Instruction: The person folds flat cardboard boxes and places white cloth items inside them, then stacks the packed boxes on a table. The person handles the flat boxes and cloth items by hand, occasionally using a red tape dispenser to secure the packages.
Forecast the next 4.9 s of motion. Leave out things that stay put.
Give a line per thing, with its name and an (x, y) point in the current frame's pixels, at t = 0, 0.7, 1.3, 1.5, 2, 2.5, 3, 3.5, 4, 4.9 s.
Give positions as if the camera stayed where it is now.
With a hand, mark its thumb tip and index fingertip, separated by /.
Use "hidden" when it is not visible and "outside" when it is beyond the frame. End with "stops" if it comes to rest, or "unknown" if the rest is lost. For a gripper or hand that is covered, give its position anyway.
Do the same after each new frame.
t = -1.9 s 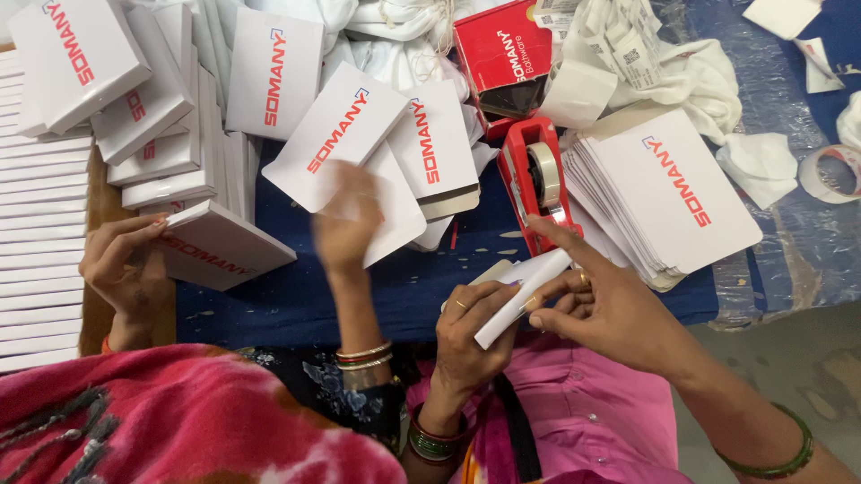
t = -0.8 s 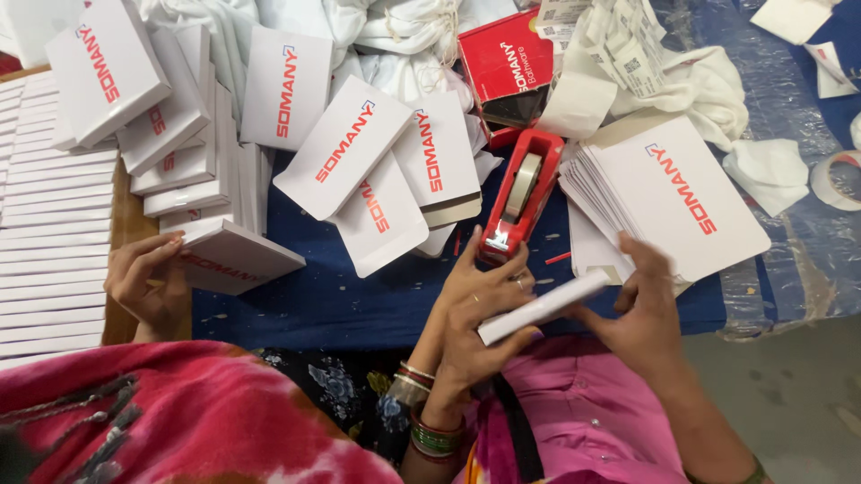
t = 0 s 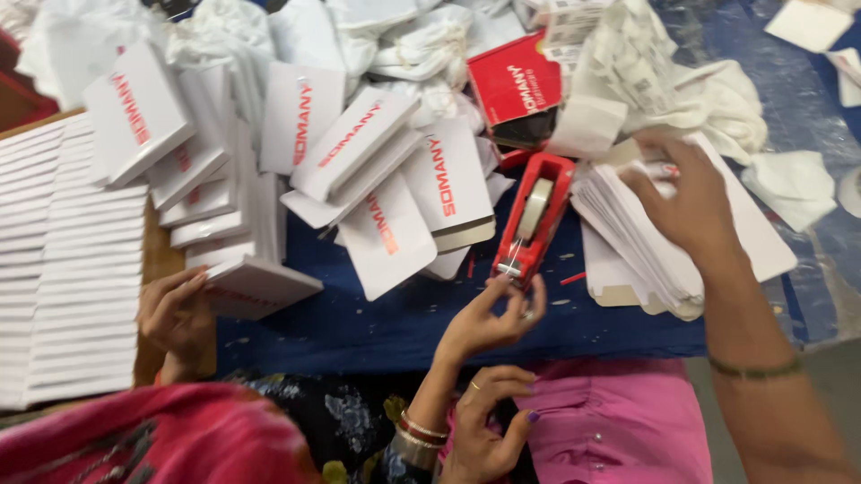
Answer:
white SOMANY cardboard box: (706, 215) (703, 239) (618, 323) (617, 361) (636, 375) (617, 314) (592, 315) (594, 332) (559, 328) (537, 311)
left hand: (489, 275)/(510, 271) (577, 375)/(582, 362) (520, 337)/(587, 317) (528, 366)/(591, 347) (596, 408)/(633, 366) (584, 343)/(567, 290) (574, 343)/(564, 312) (554, 352)/(557, 333) (534, 352)/(530, 326) (523, 336)/(522, 317)
right hand: (614, 189)/(633, 150) (703, 306)/(698, 275) (605, 357)/(626, 295) (625, 375)/(646, 297) (693, 408)/(660, 347) (673, 332)/(642, 265) (615, 351)/(626, 269) (588, 359)/(587, 319) (567, 380)/(567, 342) (575, 355)/(574, 326)

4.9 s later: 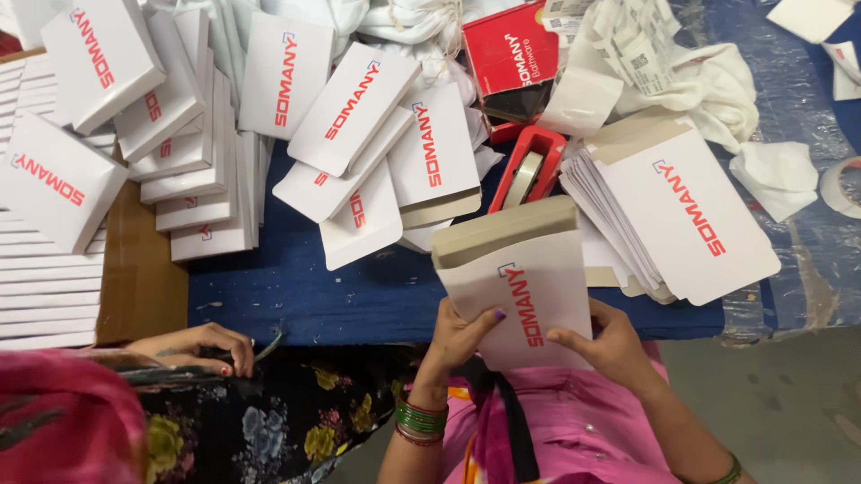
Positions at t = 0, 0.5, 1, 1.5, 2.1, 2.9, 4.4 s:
white SOMANY cardboard box: (518, 289) (543, 275) (540, 311) (545, 303) (563, 309) (562, 344) (566, 355)
left hand: (503, 313)/(504, 295) (493, 313)/(492, 284) (490, 301)/(496, 283) (492, 311)/(482, 272) (508, 328)/(500, 285) (520, 320)/(515, 307) (540, 339)/(547, 322)
right hand: (554, 335)/(555, 306) (554, 324)/(558, 301) (566, 309)/(581, 271) (561, 319)/(563, 296) (610, 316)/(665, 271) (607, 332)/(623, 301) (628, 334)/(617, 323)

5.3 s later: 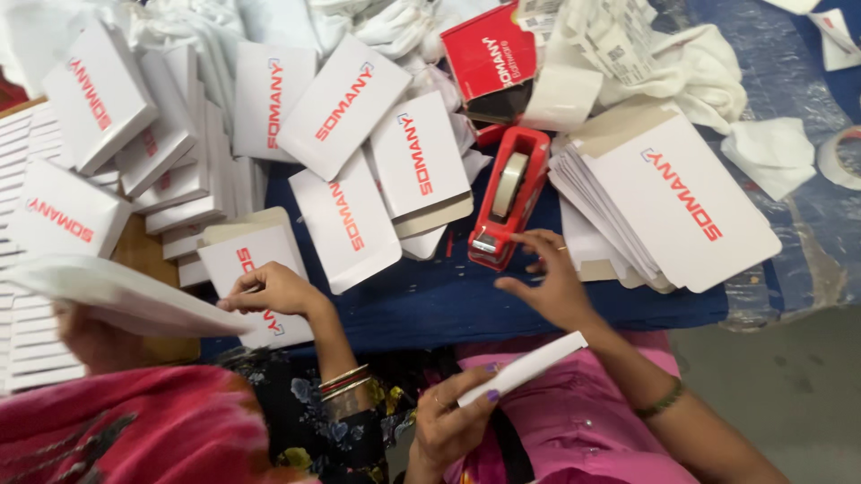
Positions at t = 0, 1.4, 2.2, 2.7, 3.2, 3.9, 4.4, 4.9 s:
white SOMANY cardboard box: (522, 370) (492, 343) (543, 306) (543, 307) (534, 303) (494, 199) (367, 114) (367, 114)
white SOMANY cardboard box: (681, 199) (681, 199) (681, 199) (681, 199) (681, 199) (681, 199) (696, 201) (591, 261)
red tape dispenser: (509, 196) (521, 190) stops
left hand: (493, 389)/(491, 387) (474, 370)/(469, 365) (530, 352)/(530, 348) (552, 362)/(553, 358) (521, 338)/(523, 306) (433, 331)/(374, 294) (503, 346)/(476, 305) (574, 309)/(582, 283)
right hand: (504, 280)/(515, 239) (568, 249)/(569, 262) (584, 349)/(580, 335) (579, 335)/(581, 299) (551, 314)/(607, 227) (521, 234)/(527, 206) (645, 275)/(673, 210) (595, 366)/(598, 317)

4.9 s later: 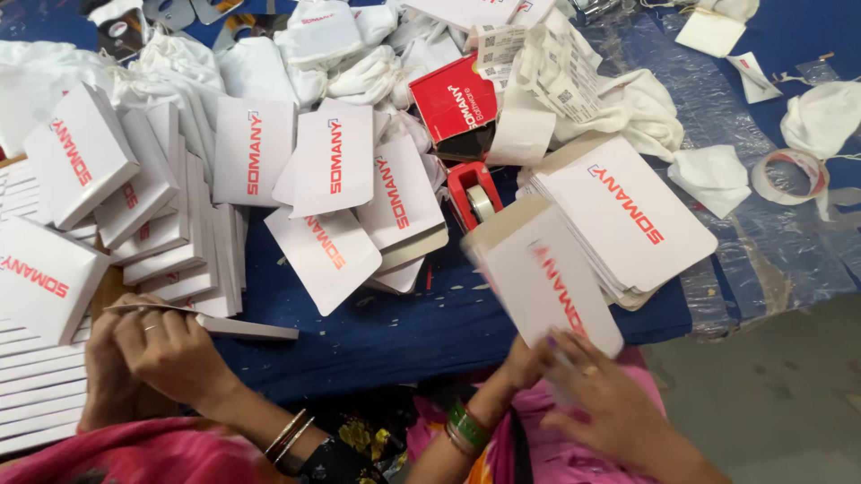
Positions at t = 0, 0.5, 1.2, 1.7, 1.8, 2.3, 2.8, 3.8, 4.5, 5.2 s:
white SOMANY cardboard box: (549, 285) (581, 353) (574, 390) (564, 341) (555, 320) (546, 333) (535, 331) (545, 308) (535, 361) (503, 362)
left hand: (541, 332)/(546, 307) (533, 390)/(558, 350) (494, 425)/(576, 347) (510, 353)/(530, 301) (514, 338)/(517, 297) (547, 376)/(514, 309) (512, 343)/(508, 328) (503, 364)/(499, 331) (485, 369)/(477, 329) (150, 340)/(138, 334)
right hand: (563, 385)/(560, 337) (597, 369)/(606, 336) (612, 405)/(584, 395) (612, 309)/(564, 296) (616, 317)/(571, 295) (565, 342)/(551, 307) (571, 375)/(556, 310) (561, 356)/(560, 332) (556, 355)/(560, 318) (548, 329)/(560, 300)

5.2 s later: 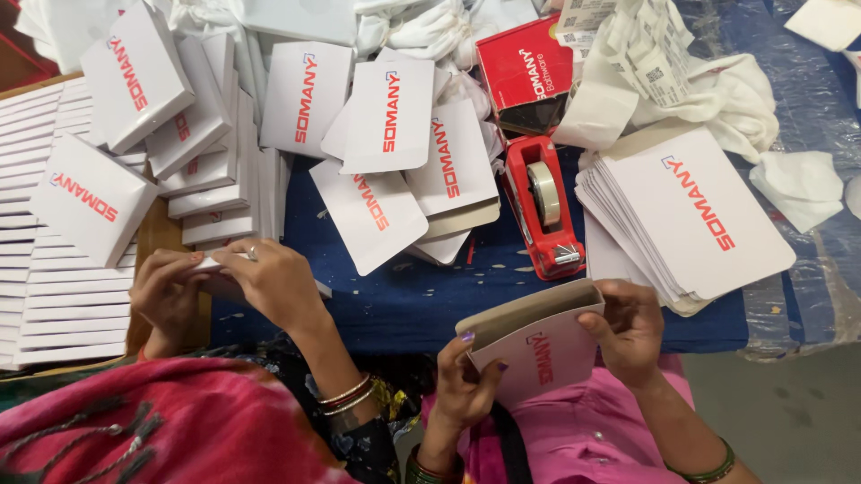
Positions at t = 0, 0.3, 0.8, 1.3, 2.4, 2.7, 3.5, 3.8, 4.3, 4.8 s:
white SOMANY cardboard box: (535, 347) (530, 358) (550, 289) (533, 303) (521, 297) (521, 298) (601, 309) (603, 308) (603, 305) (588, 332)
left hand: (185, 268)/(174, 260) (184, 270)/(187, 268) (480, 262)/(476, 249) (496, 283)/(477, 267) (482, 300)/(478, 293) (489, 304)/(480, 287) (561, 315)/(566, 305) (570, 330)/(575, 317) (564, 330)/(563, 311) (557, 353)/(554, 353)
right hand: (583, 319)/(602, 292) (581, 322)/(588, 316) (610, 244)/(616, 223) (587, 275)/(592, 261) (575, 283)/(563, 273) (568, 288)/(568, 263) (642, 312)/(643, 297) (653, 315)/(647, 305) (653, 320)/(642, 309) (670, 323)/(664, 306)

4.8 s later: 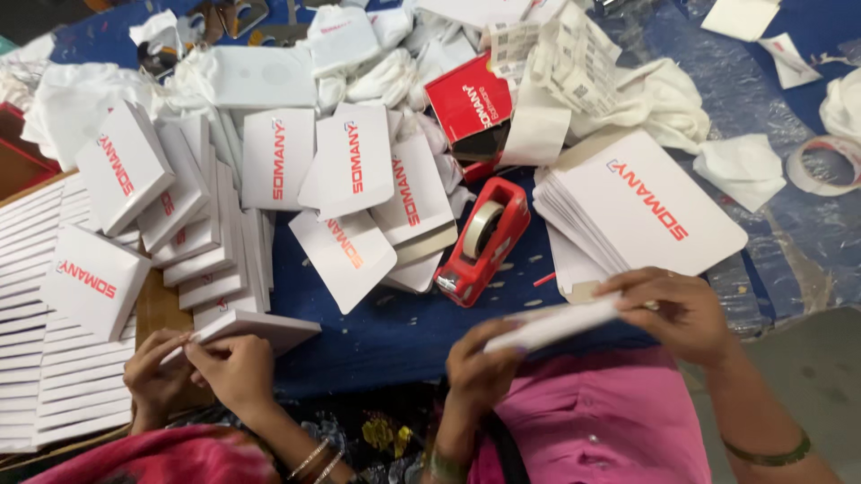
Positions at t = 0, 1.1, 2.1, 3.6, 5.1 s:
white SOMANY cardboard box: (554, 324) (499, 388) (477, 392) (527, 324) (285, 215)
red tape dispenser: (482, 241) (480, 214) (488, 215) stops
left hand: (528, 349)/(523, 350) (474, 421)/(472, 421) (454, 422)/(445, 424) (506, 362)/(509, 321) (553, 359)/(550, 330)
right hand: (632, 304)/(623, 288) (536, 230)/(528, 225) (548, 279)/(541, 285) (534, 330)/(579, 253) (694, 278)/(690, 243)

